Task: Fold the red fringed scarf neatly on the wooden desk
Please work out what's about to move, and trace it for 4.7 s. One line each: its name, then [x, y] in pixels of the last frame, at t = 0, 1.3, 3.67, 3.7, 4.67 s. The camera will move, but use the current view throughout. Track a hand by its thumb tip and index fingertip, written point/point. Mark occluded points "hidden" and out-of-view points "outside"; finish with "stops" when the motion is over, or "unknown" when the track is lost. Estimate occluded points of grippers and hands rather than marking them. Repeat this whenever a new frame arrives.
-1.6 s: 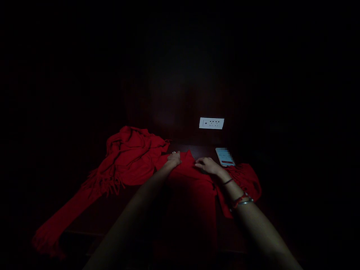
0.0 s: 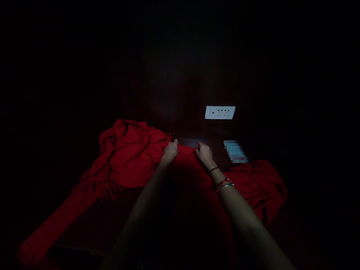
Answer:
red fringed scarf: [197, 180] [197, 179] [201, 187] [201, 189] [206, 189]
left hand: [176, 148]/[177, 145] [179, 139]/[180, 137] [175, 172]/[181, 165] [176, 172]/[184, 165] [191, 168]/[195, 166]
right hand: [197, 150]/[196, 147] [201, 144]/[200, 141] unknown

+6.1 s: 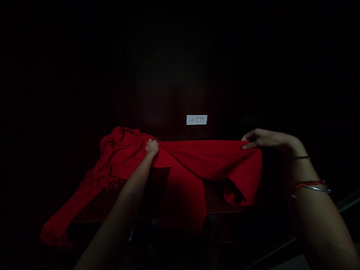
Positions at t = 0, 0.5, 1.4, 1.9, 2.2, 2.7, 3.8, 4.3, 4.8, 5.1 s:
red fringed scarf: [190, 165] [188, 169] [186, 175] [191, 175] [190, 175] [188, 170] [190, 175] [189, 179] [188, 176] [187, 175]
left hand: [158, 143]/[158, 144] [155, 147]/[155, 144] [165, 171]/[168, 166] [162, 155]/[164, 151] [161, 154]/[160, 153] [156, 154]/[158, 154] [166, 159]/[166, 157] [170, 165]/[169, 152] [171, 151]/[171, 153] [171, 161]/[174, 157]

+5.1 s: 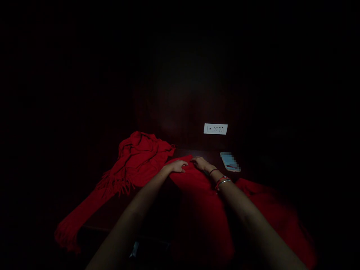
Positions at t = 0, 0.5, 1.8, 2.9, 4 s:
left hand: [185, 172]/[188, 168] [189, 173]/[188, 174] [175, 157]/[175, 154] [174, 165]/[173, 159] [195, 183]/[193, 172]

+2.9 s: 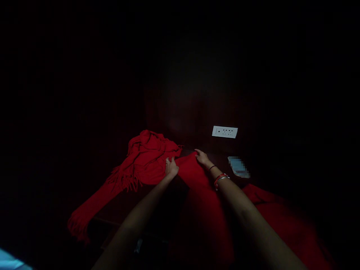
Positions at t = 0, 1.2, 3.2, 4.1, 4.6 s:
left hand: [180, 165]/[179, 160] [202, 185]/[199, 174] [206, 189]/[215, 180] [214, 202]/[216, 188] [203, 183]/[199, 173]
right hand: [196, 155]/[195, 149] [251, 210]/[242, 192] [265, 192]/[262, 188] [320, 175]/[311, 174] [236, 187]/[237, 184]

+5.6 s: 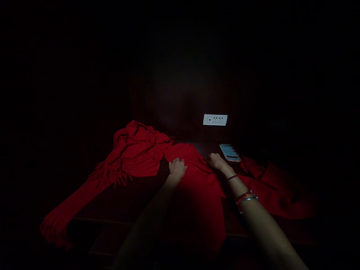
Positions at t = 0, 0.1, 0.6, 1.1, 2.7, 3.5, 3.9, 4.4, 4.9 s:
red fringed scarf: [198, 181] [199, 181] [200, 179] [200, 176] [202, 178] [203, 183] [204, 181] [207, 179] [204, 182]
left hand: [187, 165]/[183, 161] [185, 166]/[182, 164] [187, 168]/[181, 162] [178, 150]/[178, 148] [166, 153]/[166, 153] [194, 181]/[191, 165] [192, 166]/[192, 159] [199, 169]/[194, 155] [199, 165]/[195, 153]
right hand: [207, 160]/[206, 162] [208, 160]/[208, 160] [209, 160]/[209, 159] [197, 149]/[195, 146] [193, 158]/[192, 156] [220, 174]/[217, 161] [223, 171]/[219, 161] [234, 162]/[229, 153] [220, 169]/[215, 160]

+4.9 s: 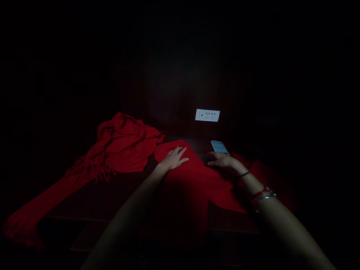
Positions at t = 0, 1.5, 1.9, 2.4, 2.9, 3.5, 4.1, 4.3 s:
left hand: [188, 161]/[185, 148] [183, 164]/[173, 152] [182, 164]/[173, 152] [192, 168]/[187, 156] [194, 174]/[192, 162] unknown
right hand: [208, 164]/[205, 156] [190, 155]/[191, 156] [192, 157]/[192, 154] [198, 172]/[201, 161] [203, 174]/[204, 164] [203, 165]/[202, 167] [201, 166]/[201, 162] [188, 153]/[190, 151]

